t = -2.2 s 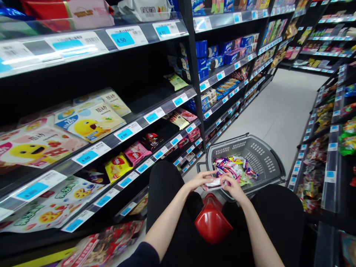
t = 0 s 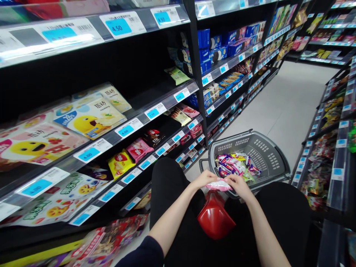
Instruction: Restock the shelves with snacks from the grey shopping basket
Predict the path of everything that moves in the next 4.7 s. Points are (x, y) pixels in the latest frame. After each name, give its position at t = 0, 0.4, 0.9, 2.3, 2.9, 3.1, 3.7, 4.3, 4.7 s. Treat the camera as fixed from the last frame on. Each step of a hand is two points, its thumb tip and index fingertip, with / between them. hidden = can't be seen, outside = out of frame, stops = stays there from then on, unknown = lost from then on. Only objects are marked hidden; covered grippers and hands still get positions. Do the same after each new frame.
pink snack packet: (219, 185) (219, 183) (219, 184) (225, 180) (223, 190) (224, 189) (224, 190) (224, 178) (222, 173)
left hand: (221, 179)/(217, 186) (222, 178)/(218, 183) (220, 176)/(223, 177) (218, 176)/(219, 175) (222, 188)/(225, 183) (223, 185)/(225, 182) (223, 182)/(226, 194) (224, 184)/(221, 171) (215, 167)/(217, 166)
right hand: (225, 179)/(223, 182) (225, 176)/(228, 181) (225, 175)/(226, 179) (230, 176)/(231, 175) (227, 181)/(226, 178) (226, 179)/(227, 177) (227, 181)/(227, 178) (229, 176)/(230, 171) (231, 172)/(228, 169)

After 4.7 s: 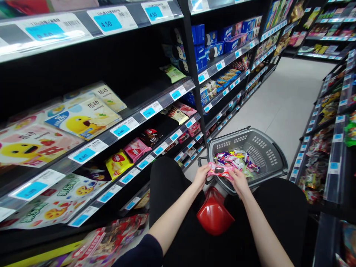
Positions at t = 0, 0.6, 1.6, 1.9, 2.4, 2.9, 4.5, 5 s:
left hand: (213, 165)/(215, 163) (215, 168)/(216, 164) (218, 179)/(218, 169) (217, 175)/(220, 169) (216, 177)/(220, 169) (215, 170)/(218, 164) (196, 133)/(194, 129) (198, 125)/(195, 126)
right hand: (229, 169)/(226, 166) (222, 173)/(222, 169) (221, 178)/(222, 171) (226, 172)/(225, 171) (228, 170)/(225, 168) (229, 169)/(225, 166) unknown

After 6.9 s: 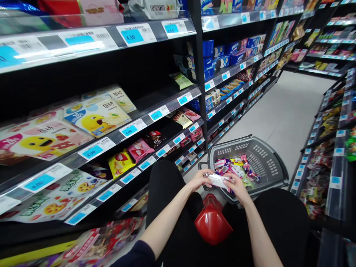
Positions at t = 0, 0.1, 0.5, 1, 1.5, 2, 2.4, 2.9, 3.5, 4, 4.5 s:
pink snack packet: (219, 181) (219, 180) (217, 175) (218, 178) (220, 175) (219, 173) (220, 171) (221, 173) (217, 172) (219, 177) (220, 175)
left hand: (213, 183)/(214, 175) (213, 182)/(213, 175) (213, 177)/(211, 175) (216, 180)/(216, 178) (216, 179)/(218, 177) (214, 174)/(210, 175) (211, 171)/(209, 165) (212, 171)/(210, 173) (208, 168)/(206, 170) (213, 176)/(210, 173) (211, 172)/(209, 171)
right hand: (224, 181)/(224, 176) (224, 180)/(224, 176) (221, 179)/(220, 174) (222, 180)/(222, 180) (225, 177)/(225, 179) (226, 176)/(230, 174) (229, 175)/(231, 175) (232, 175)/(234, 176) (224, 178)/(228, 178) (222, 180)/(225, 176) (221, 183)/(225, 175)

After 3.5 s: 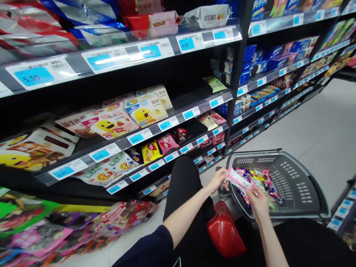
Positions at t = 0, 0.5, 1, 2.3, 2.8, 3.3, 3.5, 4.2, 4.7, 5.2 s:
pink snack packet: (239, 180) (240, 186) (242, 184) (247, 188) (247, 188) hidden hidden hidden hidden hidden
pink snack packet: hidden hidden hidden hidden hidden hidden (218, 136) (239, 180) (238, 183) (239, 187)
left hand: (231, 174)/(227, 175) (235, 183)/(231, 180) (233, 179)/(230, 177) (221, 141)/(219, 138) unknown
right hand: (247, 189)/(250, 189) (244, 190)/(247, 187) (243, 193)/(247, 185) (249, 188)/(251, 190) (246, 188)/(248, 189) (247, 187)/(250, 188) (248, 186)/(249, 186) (243, 184)/(242, 177) (243, 189)/(242, 181) (244, 186)/(240, 182)

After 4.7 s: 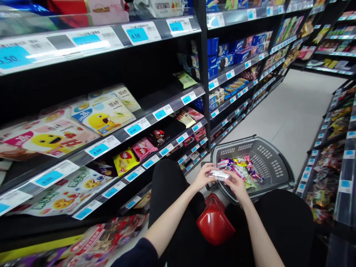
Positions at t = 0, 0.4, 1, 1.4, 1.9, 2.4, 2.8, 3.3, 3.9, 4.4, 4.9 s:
pink snack packet: (219, 175) (221, 178) (222, 183) (222, 184) (220, 182) (221, 180) (222, 181) (221, 183) (220, 182) (223, 184) (221, 178)
left hand: (218, 179)/(219, 170) (218, 174)/(220, 173) (220, 176)/(216, 182) (219, 176)/(218, 181) (217, 173)/(217, 176) (214, 172)/(216, 176) (213, 174)/(215, 175) (215, 171)/(213, 178) (215, 172)/(211, 176) (217, 173)/(214, 176) (214, 170)/(211, 171)
right hand: (225, 179)/(223, 172) (225, 176)/(222, 173) (226, 178)/(223, 181) (227, 178)/(225, 183) (226, 177)/(223, 182) (228, 177)/(224, 179) (228, 177)/(224, 179) (228, 178)/(226, 186) (228, 177)/(224, 178) (230, 178)/(229, 183) (232, 177)/(231, 174)

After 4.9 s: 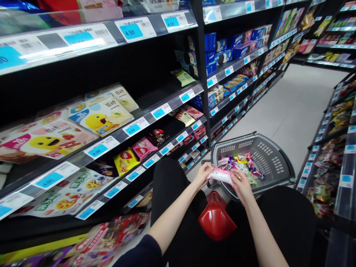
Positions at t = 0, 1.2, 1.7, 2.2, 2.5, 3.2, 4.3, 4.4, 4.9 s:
pink snack packet: (221, 176) (232, 179) (233, 176) hidden hidden hidden hidden hidden hidden
pink snack packet: hidden hidden hidden hidden (198, 133) (221, 165) (218, 175) stops
left hand: (214, 168)/(211, 169) (199, 149)/(198, 142) (202, 128)/(200, 127) unknown
right hand: (232, 175)/(231, 171) (231, 180)/(234, 179) (230, 177)/(232, 177) (234, 170)/(234, 173) (231, 170)/(230, 172) (228, 168)/(227, 164) (222, 178)/(223, 172) stops

